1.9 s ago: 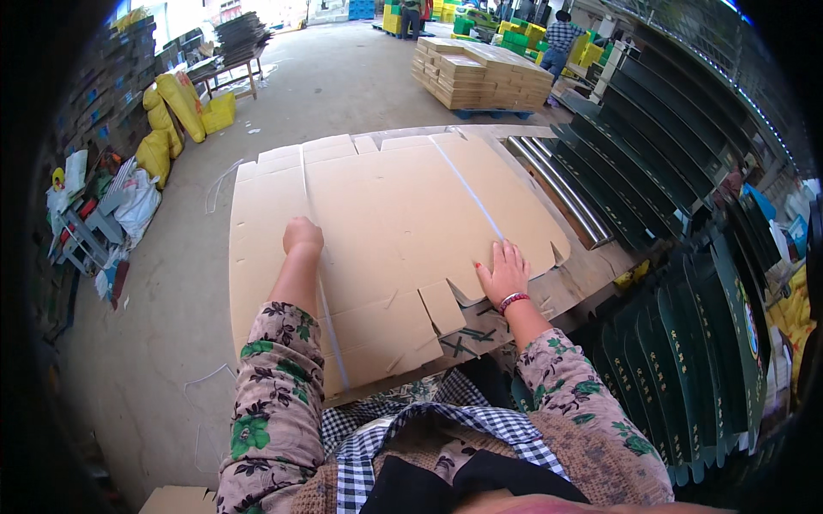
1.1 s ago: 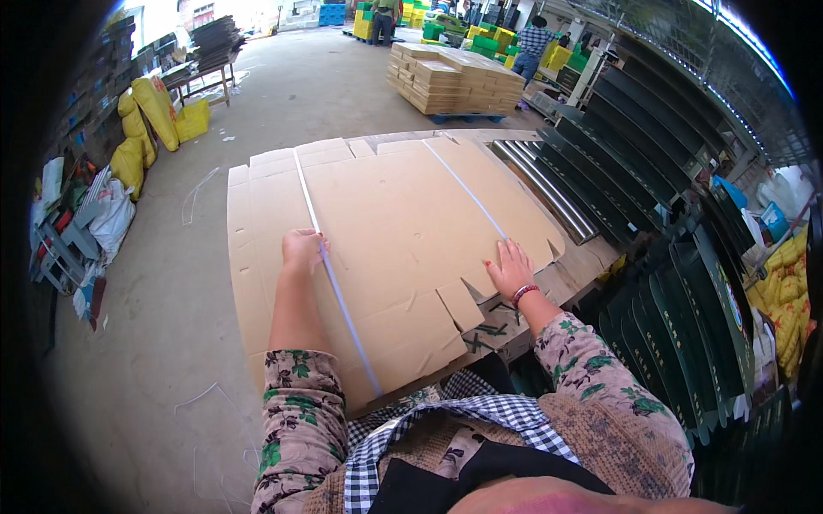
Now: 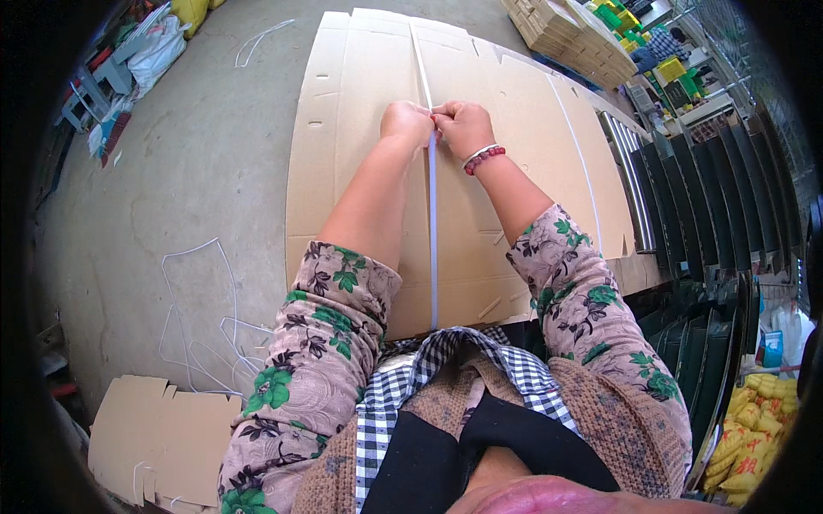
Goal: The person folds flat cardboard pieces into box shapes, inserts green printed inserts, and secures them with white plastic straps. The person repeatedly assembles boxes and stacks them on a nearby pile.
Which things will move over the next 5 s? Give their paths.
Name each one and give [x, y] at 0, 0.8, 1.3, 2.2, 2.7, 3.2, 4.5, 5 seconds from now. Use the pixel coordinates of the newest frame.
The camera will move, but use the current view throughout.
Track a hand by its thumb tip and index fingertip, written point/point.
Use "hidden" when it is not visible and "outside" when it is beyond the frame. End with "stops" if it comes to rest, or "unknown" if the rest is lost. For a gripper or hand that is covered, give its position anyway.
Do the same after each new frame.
white plastic strap: [432, 135] [443, 131] [442, 142] [437, 141] [429, 147] [421, 150] [449, 172] [542, 326]
left hand: [431, 121]/[432, 121] [447, 136]/[444, 131] [443, 131]/[443, 138] [434, 130]/[431, 125] [430, 123]/[424, 124] [419, 131]/[420, 127] [401, 64]/[406, 64] [382, 100]/[381, 96]
right hand: [437, 117]/[434, 117] [443, 121]/[448, 119] [445, 122]/[445, 126] [436, 145]/[433, 135] [435, 148]/[429, 133] [428, 144]/[422, 133] [468, 131]/[465, 130] [576, 298]/[556, 306]

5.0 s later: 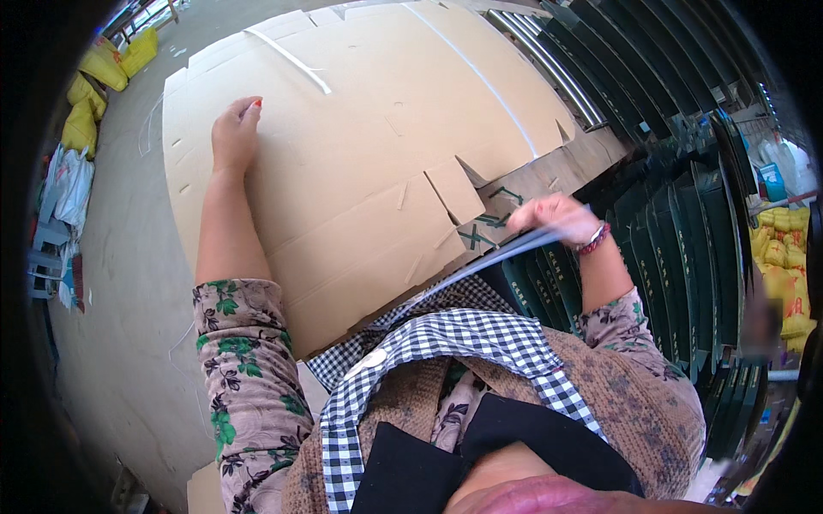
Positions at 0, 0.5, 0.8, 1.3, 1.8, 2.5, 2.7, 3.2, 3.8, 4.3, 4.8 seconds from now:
white plastic strap: [495, 257] [241, 30] stops
white plastic strap: [486, 81] [484, 73] [490, 71] [494, 74] [471, 81] [451, 76] [453, 75] [459, 69] [461, 67] [470, 68] [475, 80]
left hand: [255, 104]/[256, 99] [247, 108]/[250, 103] [253, 103]/[254, 98] [229, 92]/[226, 80] [456, 77]/[456, 81] [438, 66]/[445, 61] [443, 68]/[453, 61] [460, 65]/[462, 64] [467, 61]/[459, 59] [463, 62]/[461, 60] [466, 64]/[471, 64]
right hand: [537, 208]/[519, 224] [507, 102]/[507, 102] [514, 103]/[513, 100] [515, 103]/[514, 100] [477, 101]/[478, 102] [461, 48]/[449, 52] [438, 49]/[427, 58] [436, 43]/[428, 49] [438, 45]/[438, 51] [460, 57]/[448, 48] [465, 58]/[449, 47]

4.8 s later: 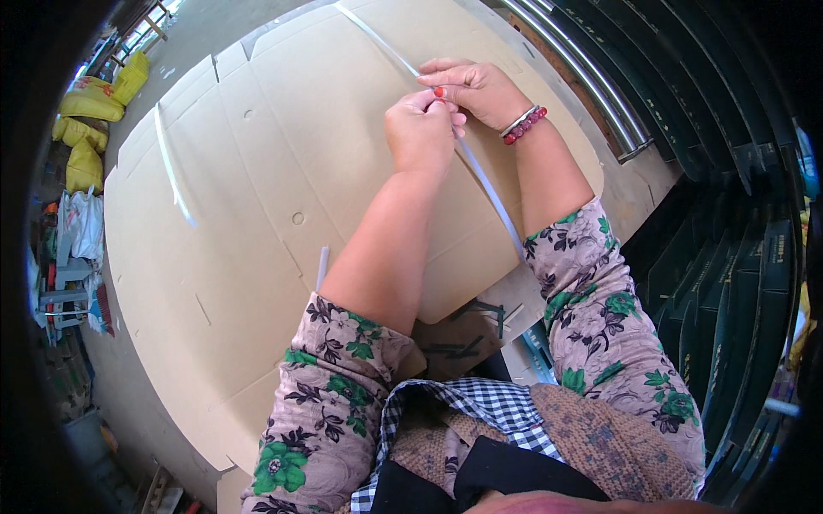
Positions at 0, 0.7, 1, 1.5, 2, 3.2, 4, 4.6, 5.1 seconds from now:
white plastic strap: [175, 186] [175, 186] [175, 186] [175, 186] [175, 186] [175, 186] [175, 186] [470, 278] [469, 306]
white plastic strap: [453, 126] [421, 122] [420, 121] [414, 124] [413, 117] [481, 199] [450, 252] [469, 263] [466, 275]
left hand: [442, 101]/[449, 97] [417, 97]/[412, 94] [415, 96]/[411, 94] [412, 98]/[411, 93] [421, 98]/[423, 92] [483, 159]/[487, 156] [430, 337]/[455, 316] [280, 393]/[268, 377] [268, 417]/[259, 407]
right hand: [441, 92]/[421, 79] [412, 88]/[411, 87] [412, 87]/[411, 86] [407, 92]/[405, 89] [410, 65]/[407, 65] [483, 227]/[473, 236] [541, 425]/[541, 427] [458, 294]/[452, 297] [438, 336]/[433, 341]

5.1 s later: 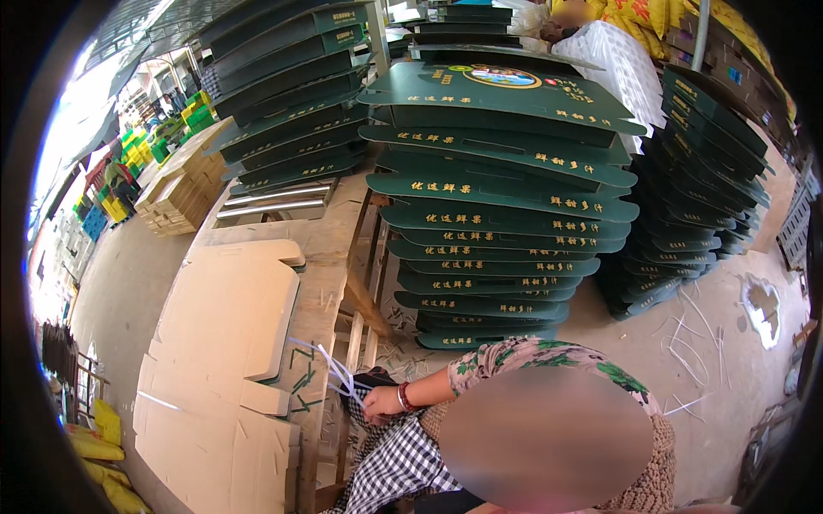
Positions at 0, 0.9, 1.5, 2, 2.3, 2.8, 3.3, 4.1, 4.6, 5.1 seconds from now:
white plastic strap: [342, 379] [334, 500] [301, 498] [288, 489] [289, 491] [308, 478] [295, 436] [320, 439] [278, 403] [421, 352]
white plastic strap: [337, 366] [341, 501] [302, 498] [288, 483] [292, 487] [305, 478] [285, 453] [308, 458] [277, 402] [426, 358]
left hand: outside outside outside/[267, 513] [282, 489]/[265, 475] [258, 494]/[256, 478] [235, 485]/[228, 463] [233, 455]/[225, 431] [247, 440]/[244, 415] [307, 438]/[282, 392] [385, 410]/[386, 396]
right hand: [363, 414]/[368, 420] [347, 484]/[348, 477] [331, 481]/[336, 488] [327, 478]/[327, 485] [328, 482]/[329, 491] [330, 475]/[327, 482] [329, 453]/[325, 466] [322, 455]/[327, 472] [315, 429]/[329, 442] [490, 235]/[476, 274]

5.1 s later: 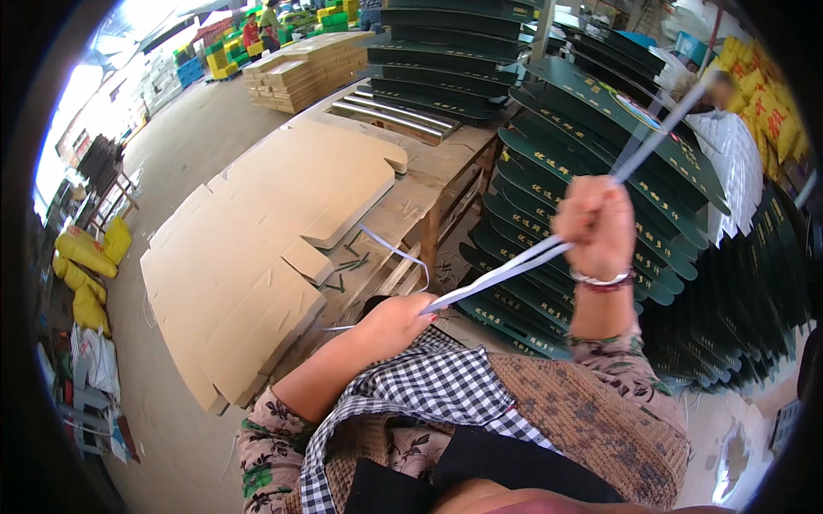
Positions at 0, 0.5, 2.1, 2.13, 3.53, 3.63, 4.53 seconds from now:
white plastic strap: [508, 267] [614, 303] [509, 332] [501, 319] hidden hidden hidden
white plastic strap: [512, 272] [615, 308] [517, 330] [510, 316] hidden hidden hidden
cardboard box blank with green printed side: [257, 231] [257, 231] [257, 231] [257, 231] [261, 231] [256, 238] [256, 255]
left hand: [432, 317]/[439, 306] [417, 307]/[417, 304] [458, 329]/[469, 315] [459, 330]/[470, 315] [211, 403]/[189, 389] [209, 404]/[187, 390] [173, 368]/[172, 374]
right hand: [616, 185]/[594, 211] [784, 271]/[780, 273] [520, 377]/[524, 380] [516, 368]/[521, 371] [376, 163]/[382, 146] [379, 153]/[390, 137] [402, 116]/[404, 106]

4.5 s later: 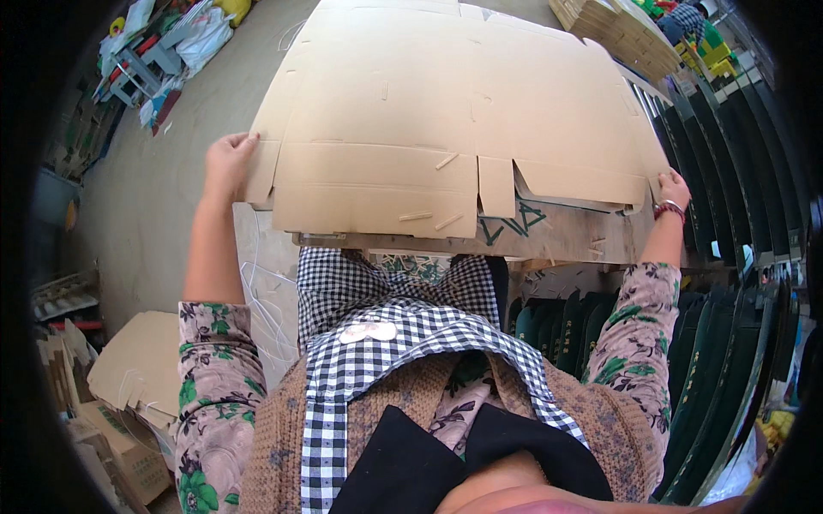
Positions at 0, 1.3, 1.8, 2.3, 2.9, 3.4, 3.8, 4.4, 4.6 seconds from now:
cardboard box blank with green printed side: [437, 116] [447, 118] [451, 161] [458, 132] [440, 91] [405, 92] [430, 103] [341, 95] [333, 117]
left hand: [253, 140]/[246, 141] [322, 166]/[328, 145] [339, 224]/[370, 195] [364, 179]/[348, 182] [358, 131]/[348, 108] [371, 184]/[376, 182] [353, 205]/[360, 199] [455, 293]/[485, 286] [275, 226]/[292, 204]
right hand: [657, 171]/[665, 166] [554, 136]/[529, 135] [547, 175]/[530, 165] [577, 172]/[547, 169] [526, 148]/[522, 151] [490, 208]/[500, 207] [474, 215]/[473, 206] [377, 170]/[375, 145] [437, 184]/[421, 181]

